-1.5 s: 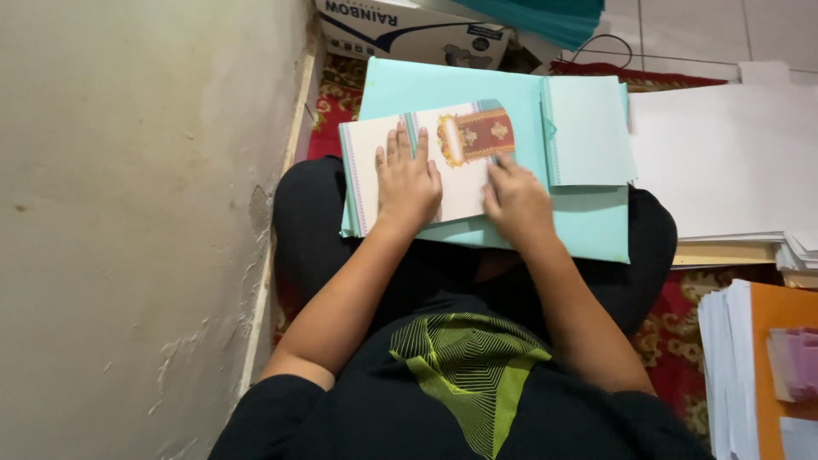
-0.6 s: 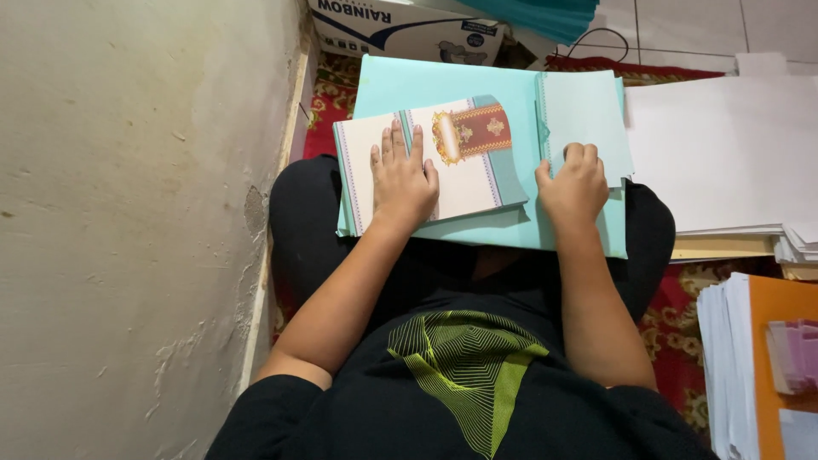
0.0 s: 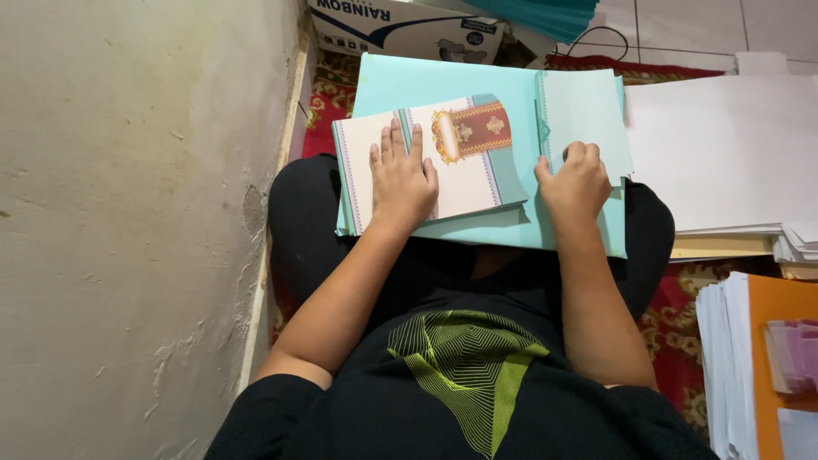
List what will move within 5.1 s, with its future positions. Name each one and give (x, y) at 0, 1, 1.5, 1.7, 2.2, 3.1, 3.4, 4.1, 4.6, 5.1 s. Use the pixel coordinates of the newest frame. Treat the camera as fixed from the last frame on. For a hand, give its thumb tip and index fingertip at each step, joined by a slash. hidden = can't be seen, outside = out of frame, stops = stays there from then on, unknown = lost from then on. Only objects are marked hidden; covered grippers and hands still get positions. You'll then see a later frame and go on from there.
cream and teal folded invitation card: (583, 126) (581, 126) (582, 123) (582, 123) (582, 122) (551, 103) (461, 127) (421, 166) stops
left hand: (428, 163)/(418, 128) (431, 163)/(418, 129) (432, 163)/(418, 128) (431, 163)/(418, 127) (432, 164)/(419, 128) (458, 161)/(418, 115) (399, 163)/(383, 155) (356, 184)/(352, 174) (358, 183)/(353, 174) (429, 165)/(420, 134)
right hand: (544, 162)/(567, 161) (544, 169)/(566, 164) (564, 158)/(567, 172) (556, 163)/(564, 165) (555, 147)/(572, 149) (594, 146)/(589, 140) (532, 156)/(534, 140) (516, 184)/(508, 147) (427, 183)/(426, 150) (438, 174)/(442, 136)

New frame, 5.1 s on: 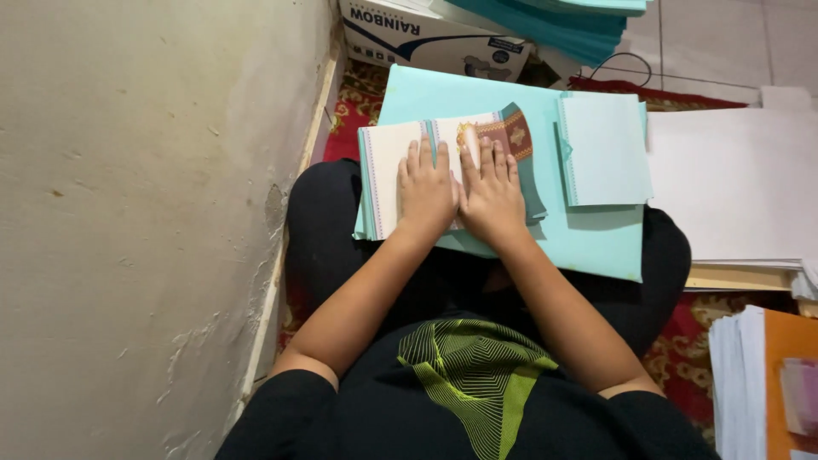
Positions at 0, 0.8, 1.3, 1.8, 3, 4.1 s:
left hand: (449, 176)/(442, 145) (448, 171)/(442, 138) (450, 171)/(445, 139) (450, 167)/(438, 133) (453, 152)/(439, 122) (457, 170)/(449, 140)
right hand: (456, 186)/(463, 148) (489, 180)/(510, 144) (472, 164)/(493, 133) (485, 193)/(502, 156) (484, 176)/(501, 139) (468, 151)/(493, 120)

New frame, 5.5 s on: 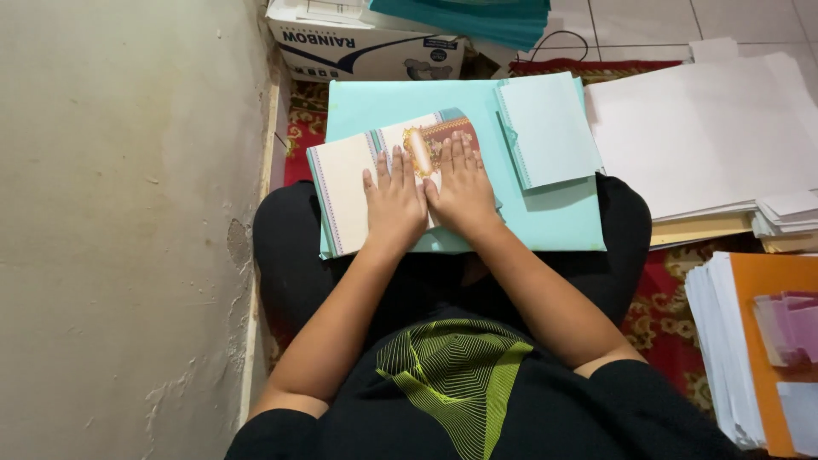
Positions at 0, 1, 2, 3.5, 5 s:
cream and teal folded invitation card: (550, 130) (544, 128) (543, 127) (396, 178) (402, 179)
left hand: (421, 186)/(406, 155) (413, 188)/(404, 155) (413, 189)/(406, 157) (342, 193)/(329, 191) (344, 193)/(331, 189)
right hand: (425, 184)/(446, 143) (524, 168)/(578, 142) (565, 146)/(565, 151) (457, 208)/(470, 165) (426, 175)/(427, 147)

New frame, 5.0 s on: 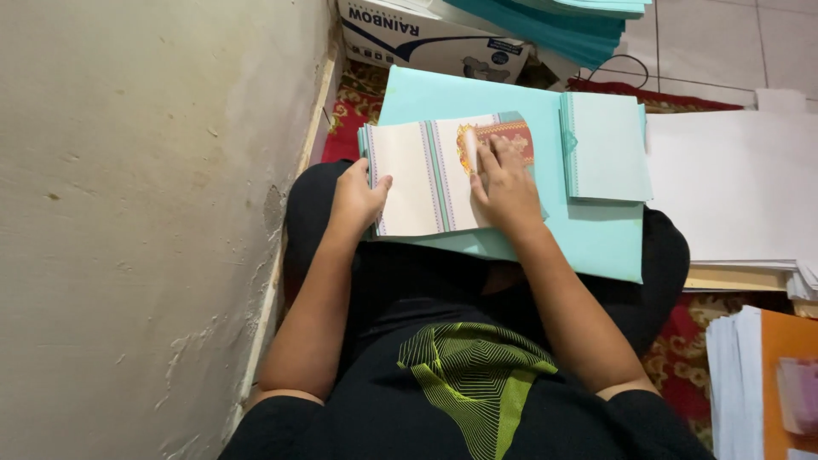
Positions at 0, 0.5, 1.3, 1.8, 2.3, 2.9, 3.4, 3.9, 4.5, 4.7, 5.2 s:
cream and teal folded invitation card: (607, 147) (607, 147) (607, 147) (607, 147) (607, 147) (607, 147) (607, 147) (607, 147) (619, 135) (622, 114) (442, 184)
left hand: (389, 180)/(376, 173) (460, 177)/(448, 148) (447, 171)/(439, 141) (458, 156)/(440, 129) (463, 164)/(453, 136) (459, 147)/(444, 121) (475, 173)/(466, 145) (476, 186)/(472, 151) (470, 181)/(470, 155) (461, 169)/(452, 139) (399, 182)/(384, 180)
right hand: (474, 177)/(480, 148) (472, 179)/(476, 147) (466, 147)/(480, 115) (479, 187)/(492, 151) (473, 171)/(490, 137) (467, 149)/(483, 117) (480, 181)/(493, 147) (560, 176)/(608, 149) (667, 152)/(656, 182) (687, 169)/(666, 140) (513, 196)/(532, 167)

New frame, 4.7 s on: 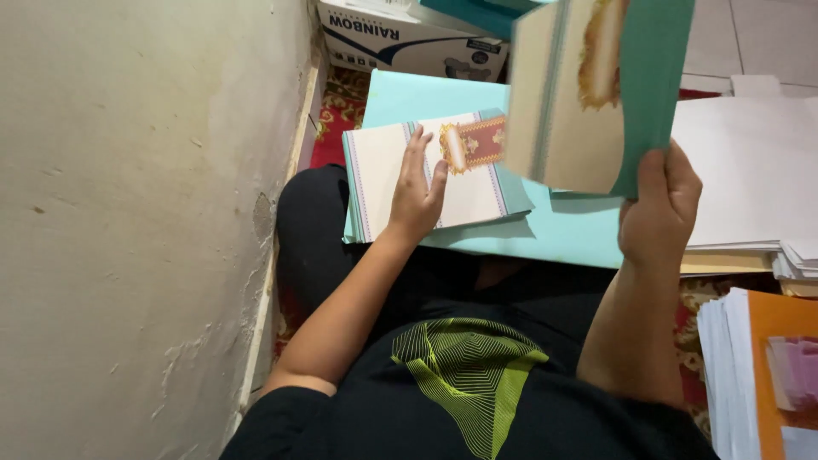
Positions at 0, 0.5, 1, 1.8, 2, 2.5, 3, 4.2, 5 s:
cream and teal folded invitation card: (591, 100) (426, 179) (427, 173) (429, 174) stops
left hand: (441, 163)/(432, 134) (384, 180)/(369, 178) (379, 174)/(361, 167) (378, 175)/(361, 171) (378, 177)/(360, 172) (444, 168)/(440, 146) (438, 167)/(434, 138) (440, 140)/(419, 114) (454, 181)/(444, 146)
right hand: (655, 149)/(635, 123) (495, 188)/(513, 158) (476, 206)/(505, 160) (448, 190)/(450, 162) (447, 180)/(459, 149) (447, 183)/(455, 144) (471, 179)/(480, 146) (471, 179)/(476, 144) (547, 165)/(588, 140)

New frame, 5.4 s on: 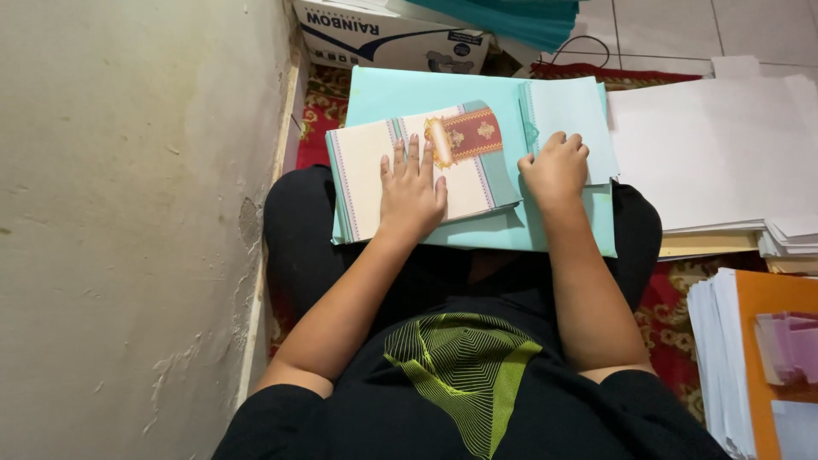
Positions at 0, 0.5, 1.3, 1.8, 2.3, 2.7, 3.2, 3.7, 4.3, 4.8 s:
cream and teal folded invitation card: (569, 130) (566, 130) (568, 128) (564, 127) (492, 120) (408, 171) (418, 170) stops
left hand: (442, 180)/(429, 144) (442, 181)/(427, 144) (441, 180)/(427, 144) (438, 181)/(425, 146) (427, 156)/(386, 117) (364, 176)/(352, 175) (363, 181)/(350, 183) (363, 180)/(350, 181) (429, 167)/(422, 140) (421, 167)/(416, 138)
right hand: (533, 160)/(559, 142) (534, 157)/(558, 145) (542, 146)/(562, 142) (583, 132)/(583, 130) (585, 139)/(590, 126) (498, 175)/(499, 155) (507, 184)/(510, 151) (439, 175)/(441, 156) (432, 178)/(438, 139) (449, 136)/(460, 105)

